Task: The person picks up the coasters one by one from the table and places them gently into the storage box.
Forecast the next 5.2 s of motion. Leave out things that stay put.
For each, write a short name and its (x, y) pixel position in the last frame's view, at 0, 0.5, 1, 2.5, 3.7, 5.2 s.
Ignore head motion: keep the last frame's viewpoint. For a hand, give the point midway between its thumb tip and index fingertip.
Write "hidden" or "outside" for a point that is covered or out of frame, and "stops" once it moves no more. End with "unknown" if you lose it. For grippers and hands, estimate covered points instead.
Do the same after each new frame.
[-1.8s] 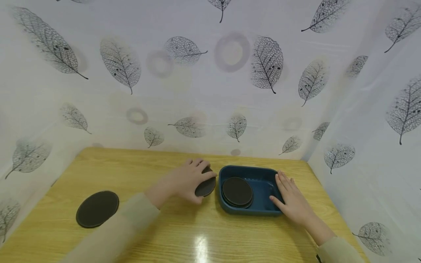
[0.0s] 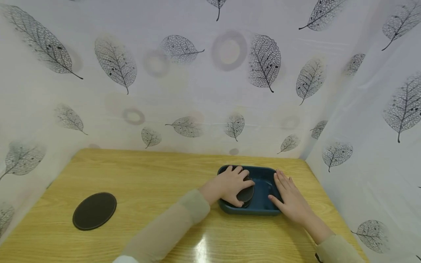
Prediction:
left hand: (250, 194) (249, 194) (243, 193) (180, 191) (128, 194) (111, 207)

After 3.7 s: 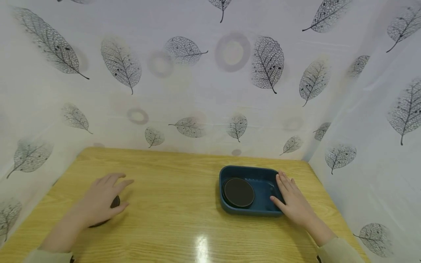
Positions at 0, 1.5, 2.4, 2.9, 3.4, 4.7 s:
round black coaster: (100, 209) (100, 207) (110, 201) (135, 189) (162, 182) (213, 176)
left hand: (131, 192) (115, 205) (123, 200) (144, 188) (169, 182) (221, 179)

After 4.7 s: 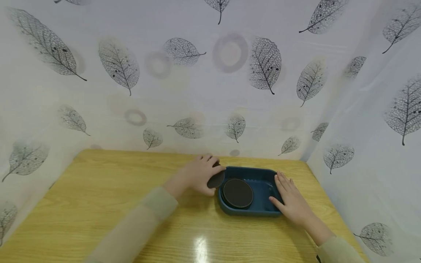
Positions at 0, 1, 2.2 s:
round black coaster: (212, 177) (239, 188) (238, 192)
left hand: (220, 180) (249, 192) (241, 192)

